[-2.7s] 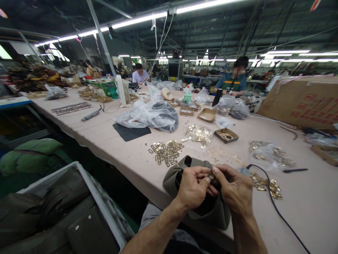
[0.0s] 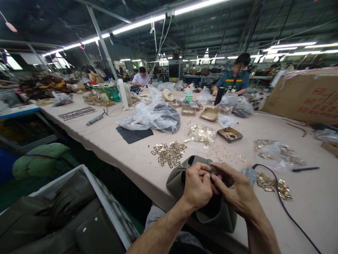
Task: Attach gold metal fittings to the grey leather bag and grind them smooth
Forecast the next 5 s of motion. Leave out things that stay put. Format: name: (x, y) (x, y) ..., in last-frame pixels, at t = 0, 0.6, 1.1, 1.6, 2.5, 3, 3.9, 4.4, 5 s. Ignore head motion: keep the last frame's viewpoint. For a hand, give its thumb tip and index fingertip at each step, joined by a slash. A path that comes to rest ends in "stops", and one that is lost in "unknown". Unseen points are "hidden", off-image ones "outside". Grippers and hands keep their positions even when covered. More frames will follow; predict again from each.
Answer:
left hand: (214, 174)/(210, 171) (214, 174)/(211, 172) (215, 180)/(212, 172) (215, 177)/(212, 171) (215, 179)/(212, 172) (215, 175)/(213, 172) (220, 176)/(216, 172) (219, 178)/(215, 172) (218, 175)/(213, 171)
right hand: (214, 174)/(210, 165) (215, 174)/(211, 166) (214, 172)/(210, 164) (214, 172)/(210, 164) (214, 172)/(210, 164) (214, 173)/(210, 165) (215, 166)/(213, 165) stops

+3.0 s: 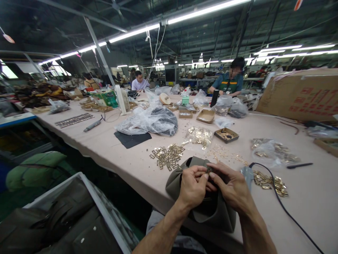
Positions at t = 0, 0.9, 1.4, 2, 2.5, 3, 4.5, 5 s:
grey leather bag: (201, 196) (201, 196) (201, 195) (201, 196) (201, 197) (199, 204) (193, 194) (192, 189)
left hand: (212, 175)/(210, 172) (216, 176)/(213, 172) (215, 178)/(212, 172) (214, 174)/(210, 171) (213, 174)/(209, 172) (211, 183)/(212, 181) (193, 179)/(194, 173) (168, 164)/(166, 165)
right hand: (211, 174)/(207, 166) (212, 167)/(210, 165) (212, 167)/(210, 165) (211, 166)/(210, 164) (210, 170)/(209, 167) (212, 175)/(211, 174) unknown

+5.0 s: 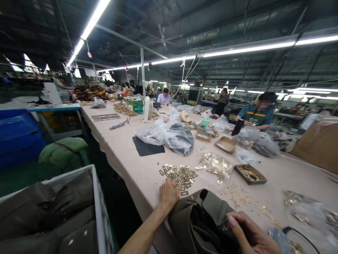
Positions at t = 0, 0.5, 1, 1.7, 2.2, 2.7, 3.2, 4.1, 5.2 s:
grey leather bag: (209, 238) (209, 232) (208, 226) (204, 229) (208, 233) (213, 231) (220, 235) (215, 237) (214, 250)
gold metal backing plate: hidden hidden (183, 176) hidden hidden (231, 218) hidden hidden hidden
left hand: (178, 188)/(175, 189) (175, 187)/(176, 185) (188, 179)/(185, 180) (220, 217)/(229, 231) (223, 218)/(232, 234) (233, 225)/(238, 232) (239, 225)/(239, 230) (231, 221)/(236, 221) (225, 218)/(231, 219)

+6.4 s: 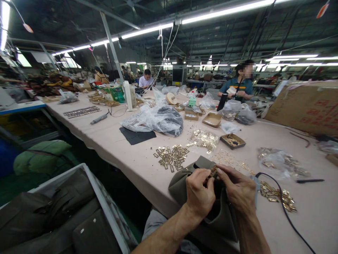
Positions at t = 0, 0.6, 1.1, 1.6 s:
left hand: (211, 179)/(216, 174) (212, 179)/(215, 177) (212, 178)/(216, 180) (219, 180)/(222, 175)
right hand: (218, 170)/(218, 165) (218, 172)/(217, 167) (217, 172)/(216, 168) (223, 177)/(221, 174)

